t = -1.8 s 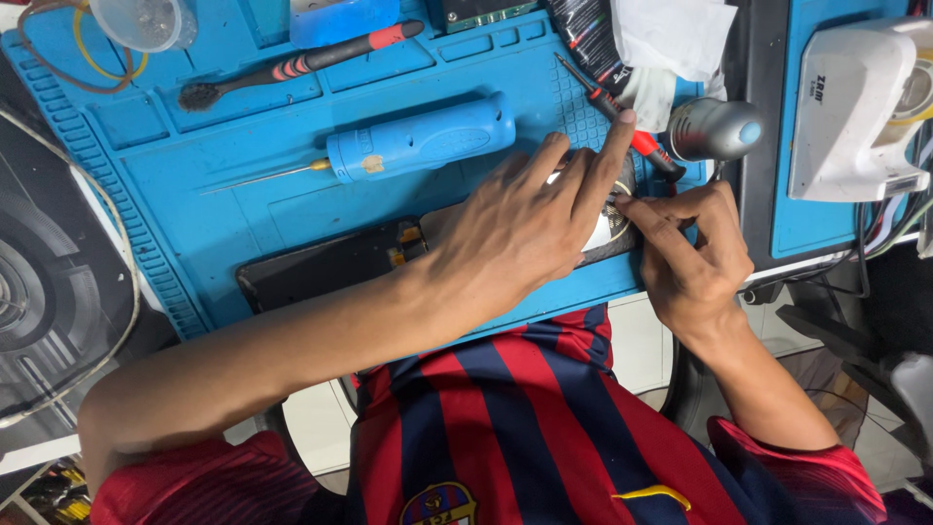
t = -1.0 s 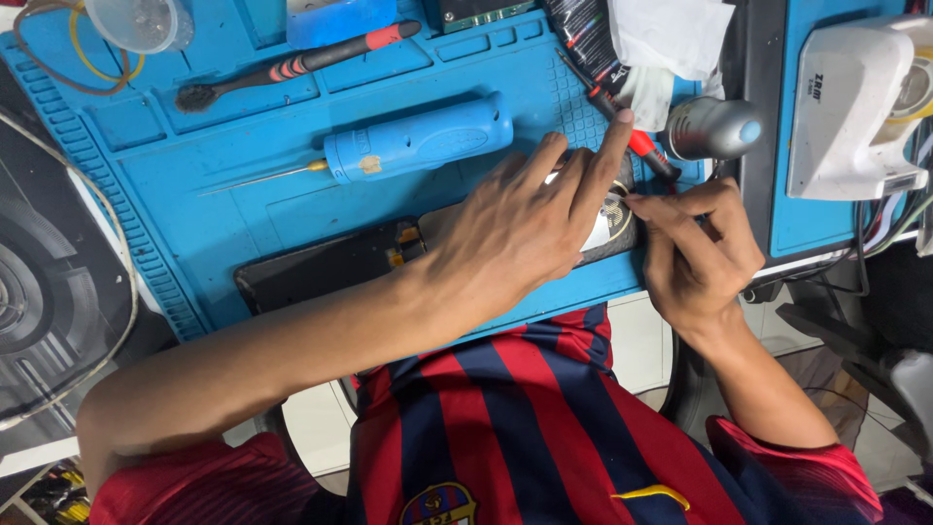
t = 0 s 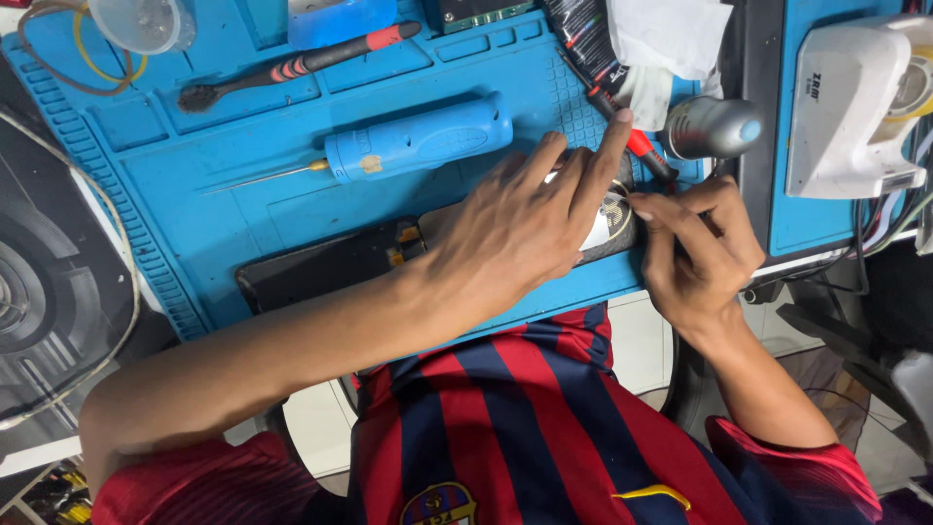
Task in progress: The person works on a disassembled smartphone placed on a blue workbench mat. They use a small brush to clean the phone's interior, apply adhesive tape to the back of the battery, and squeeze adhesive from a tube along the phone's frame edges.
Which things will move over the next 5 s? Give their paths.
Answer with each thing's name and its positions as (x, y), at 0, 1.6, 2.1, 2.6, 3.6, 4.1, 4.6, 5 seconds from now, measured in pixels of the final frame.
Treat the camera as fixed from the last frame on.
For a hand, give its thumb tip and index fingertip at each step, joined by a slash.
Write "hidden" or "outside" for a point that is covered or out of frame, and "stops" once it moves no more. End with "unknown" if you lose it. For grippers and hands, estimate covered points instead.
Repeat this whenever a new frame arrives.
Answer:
left hand: (571, 243)/(617, 112) (571, 289)/(635, 156) (549, 332)/(565, 208) (392, 381)/(281, 252) (94, 368)/outside (174, 417)/outside outside outside

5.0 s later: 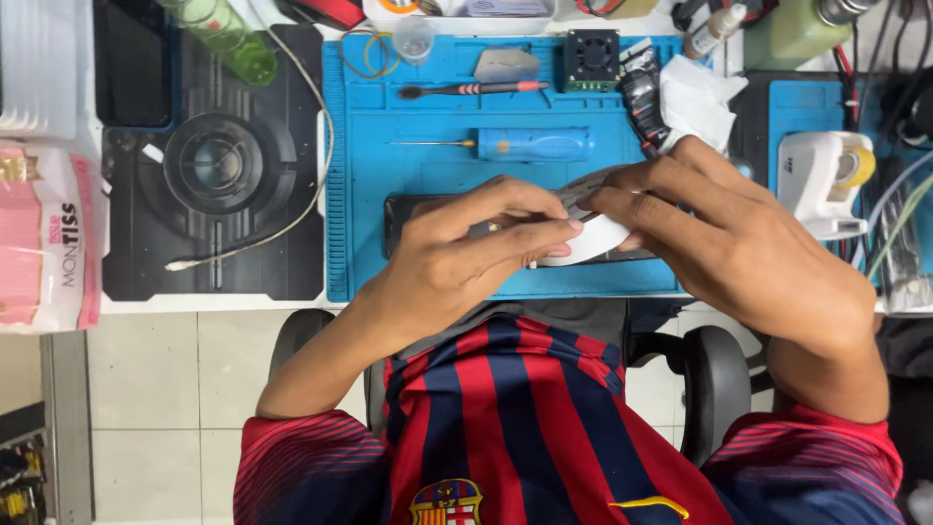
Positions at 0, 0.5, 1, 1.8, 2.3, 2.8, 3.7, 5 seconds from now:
roll of white double-sided tape: (590, 222) (517, 243) (502, 242) (412, 196) (410, 136) (408, 119) stops
left hand: (548, 244)/(579, 225) (520, 225)/(515, 215) (513, 202)/(507, 191) (427, 161)/(402, 138) (432, 129)/(406, 86) (431, 131)/(415, 81) stops
right hand: (631, 245)/(600, 205) (569, 216)/(544, 192) (537, 212)/(511, 190) (572, 82)/(564, 53) unknown

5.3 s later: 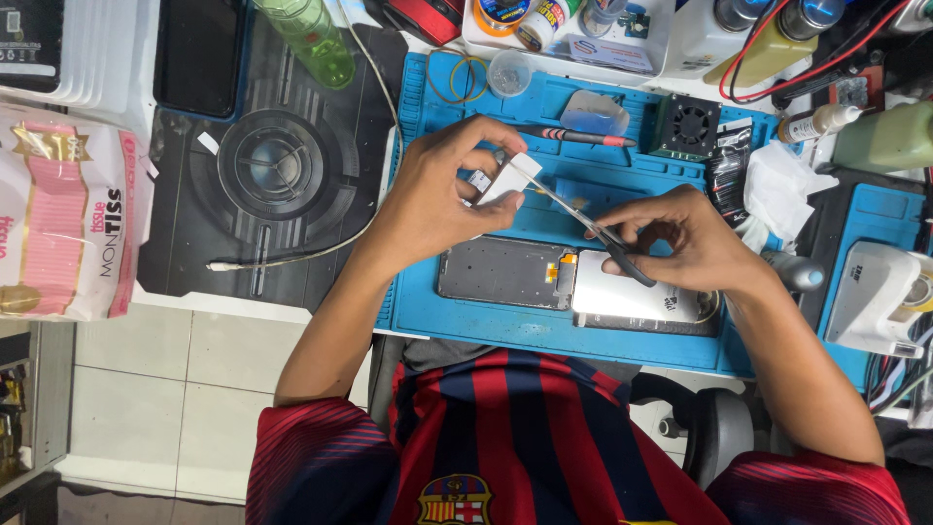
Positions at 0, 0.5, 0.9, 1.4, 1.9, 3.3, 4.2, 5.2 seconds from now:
roll of white double-sided tape: (499, 181) (498, 181) (500, 182) (499, 183) (499, 183) (497, 188) (463, 180) (501, 191)
small white piece of tape: hidden hidden hidden hidden hidden (529, 166) (484, 113) (537, 118)
left hand: (517, 199)/(519, 148) (519, 200)/(519, 148) (520, 200)/(520, 149) (519, 200)/(518, 149) (519, 199)/(518, 150) (515, 210)/(534, 153) (483, 214)/(470, 112) (520, 232)/(520, 121)
right hand: (612, 268)/(594, 225) (610, 266)/(592, 222) (610, 265)/(592, 222) (607, 266)/(589, 223) (606, 268)/(587, 225) (622, 264)/(600, 220) (621, 3)/outside unknown

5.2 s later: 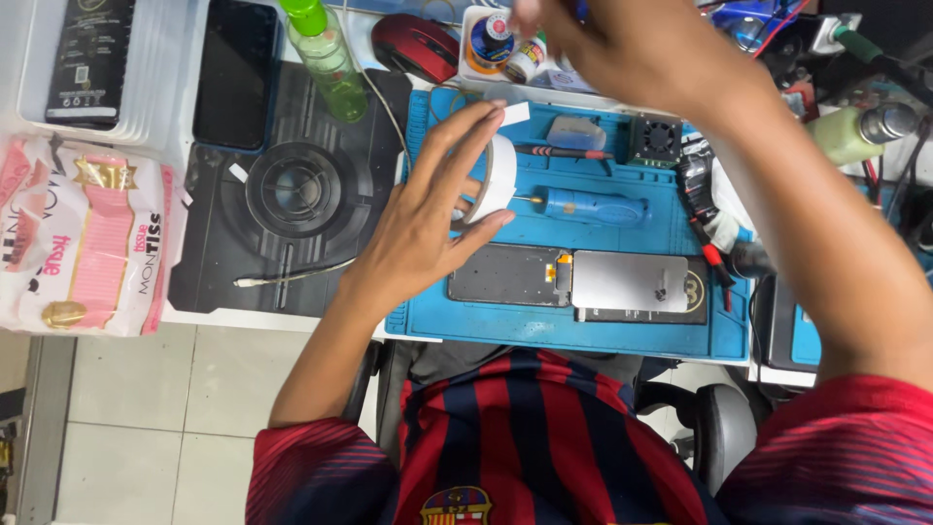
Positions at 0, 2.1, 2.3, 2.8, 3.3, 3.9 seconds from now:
small white piece of tape: (515, 114) (702, 286) (598, 274) (502, 270) stops

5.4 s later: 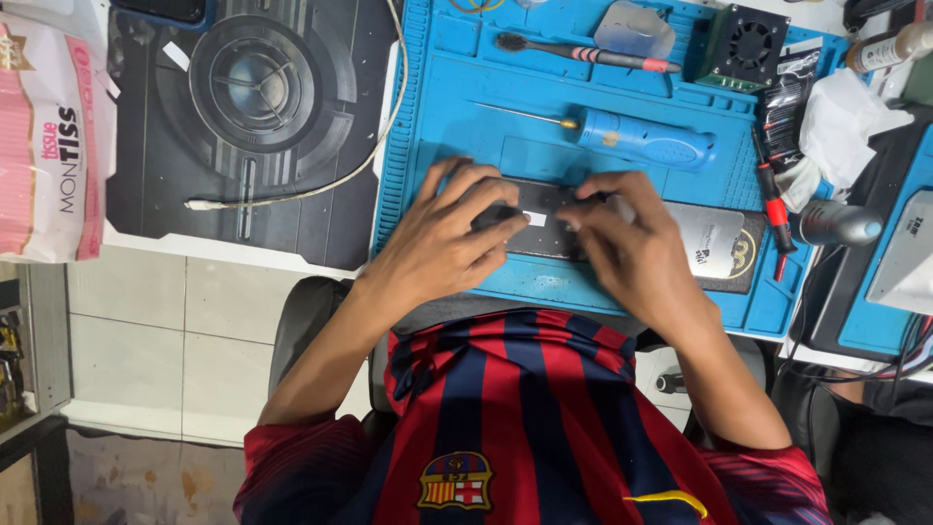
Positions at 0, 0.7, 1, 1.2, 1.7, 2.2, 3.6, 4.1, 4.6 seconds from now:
small white piece of tape: (535, 219) (534, 221) (530, 221) (530, 221) (531, 226) (528, 241) (598, 151) (593, 142) (603, 115)
left hand: (503, 246)/(516, 223) (521, 250)/(518, 212) (521, 249)/(517, 212) (521, 249)/(520, 210) (521, 252)/(521, 209) (520, 252)/(521, 210) (590, 155)/(580, 147) (585, 151)/(579, 139) (598, 123)/(592, 113)
right hand: (573, 228)/(564, 211) (547, 234)/(551, 216) (546, 232)/(549, 224) (550, 235)/(548, 227) (549, 235)/(548, 225) (551, 245)/(548, 236) unknown

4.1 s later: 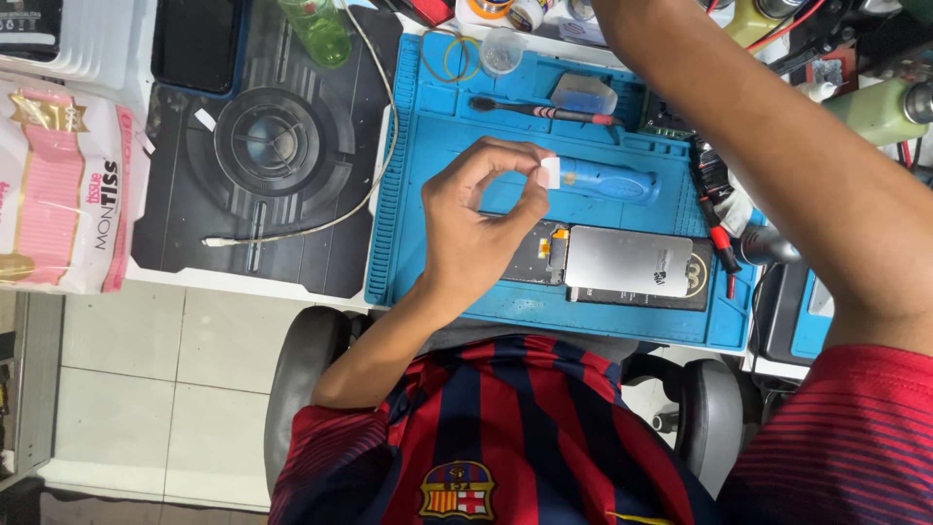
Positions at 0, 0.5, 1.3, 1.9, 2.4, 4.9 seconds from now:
black-handled scissors: hidden hidden (612, 265) (596, 257) (596, 254) hidden
small white piece of tape: (550, 172) (554, 151) (601, 199) (601, 192) (602, 190) (484, 204)
left hand: (545, 180)/(538, 170) (551, 157)/(546, 150) (595, 202)/(590, 193) (595, 198)/(588, 184) (599, 198)/(590, 183) (479, 210)/(478, 203)

